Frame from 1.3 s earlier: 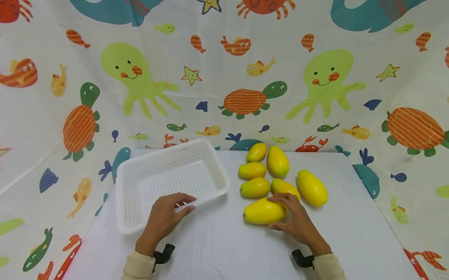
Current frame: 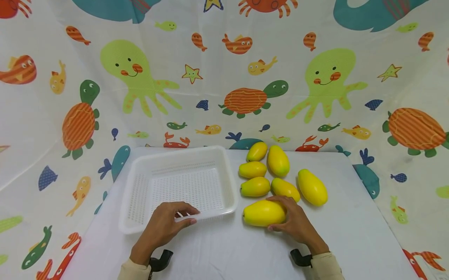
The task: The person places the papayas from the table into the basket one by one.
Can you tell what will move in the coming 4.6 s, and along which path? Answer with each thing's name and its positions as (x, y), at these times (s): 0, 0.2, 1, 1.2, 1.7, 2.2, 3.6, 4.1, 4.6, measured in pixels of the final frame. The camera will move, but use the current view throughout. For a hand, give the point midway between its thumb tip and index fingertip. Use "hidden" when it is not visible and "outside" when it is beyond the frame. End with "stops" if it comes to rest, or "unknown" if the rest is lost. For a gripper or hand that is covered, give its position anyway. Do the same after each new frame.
white plastic basket: (180, 189) (180, 190) (189, 196) stops
large yellow papaya: (265, 213) (265, 214) (270, 216) (271, 216) (271, 216) (270, 216) (271, 216) (277, 206) (266, 192)
left hand: (193, 220) (193, 223) (197, 235) (194, 228) (173, 203) (138, 188) (140, 185) stops
right hand: (263, 214) (264, 214) (269, 216) (269, 216) (269, 216) (269, 216) (270, 214) (278, 205) (268, 190)

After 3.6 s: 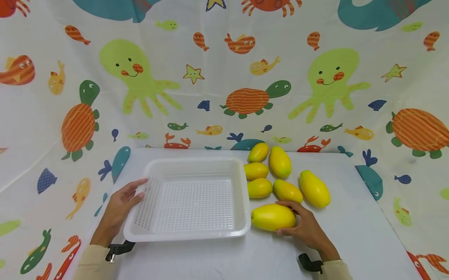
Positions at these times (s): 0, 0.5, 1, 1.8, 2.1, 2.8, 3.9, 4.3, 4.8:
large yellow papaya: (274, 218) (280, 208) (269, 194) (231, 177) (218, 179) (188, 186) (175, 201) (172, 207) (169, 213)
right hand: (272, 216) (281, 207) (271, 192) (231, 176) (217, 177) (188, 185) (173, 200) (170, 207) (167, 213)

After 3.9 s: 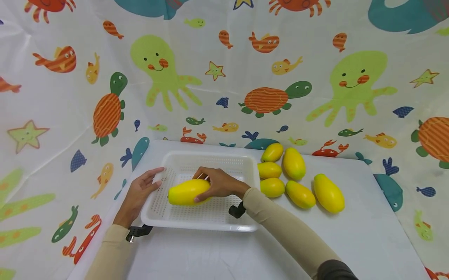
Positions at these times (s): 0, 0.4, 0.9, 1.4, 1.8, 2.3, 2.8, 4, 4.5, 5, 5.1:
large yellow papaya: (190, 192) (187, 198) (184, 204) (180, 208) stops
right hand: (189, 191) (185, 197) (182, 203) (180, 205) (180, 205) (184, 197) (195, 184) (235, 155) (267, 146) (295, 144) (299, 144)

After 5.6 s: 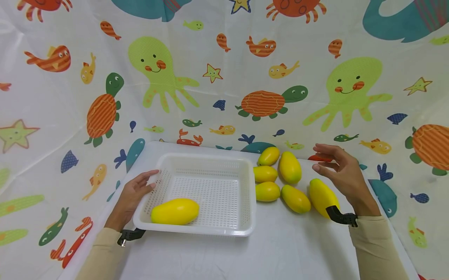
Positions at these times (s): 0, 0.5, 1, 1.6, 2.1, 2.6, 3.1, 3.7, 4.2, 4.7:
large yellow papaya: (325, 198) (325, 198) (325, 198) (325, 198) (325, 198) (324, 198) (324, 198) (324, 191) (320, 181) (308, 175)
right hand: (311, 155) (318, 163) (321, 168) (325, 175) (321, 183) (316, 188) (316, 191) (317, 183) (313, 174) (299, 169)

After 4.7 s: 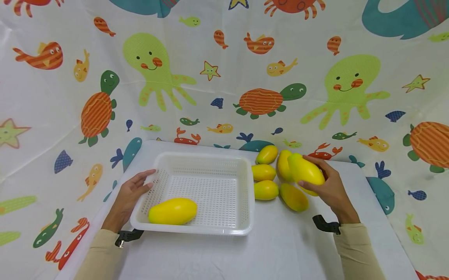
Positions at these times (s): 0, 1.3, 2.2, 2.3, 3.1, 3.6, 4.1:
large yellow papaya: (307, 174) (273, 171) (252, 171) (249, 171) (237, 177) (232, 181) (225, 189)
right hand: (298, 168) (264, 167) (242, 169) (240, 170) (230, 172) (225, 176) (217, 187)

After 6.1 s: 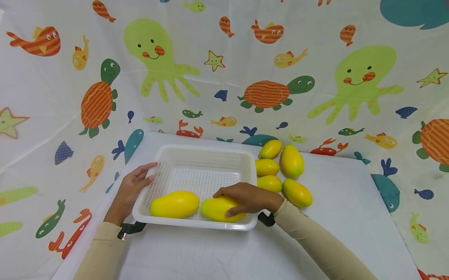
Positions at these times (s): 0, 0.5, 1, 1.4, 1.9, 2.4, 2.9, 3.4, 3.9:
right hand: (215, 208) (216, 207) (222, 193) (241, 163) (264, 146) (276, 146) (280, 150) (282, 154) (285, 157)

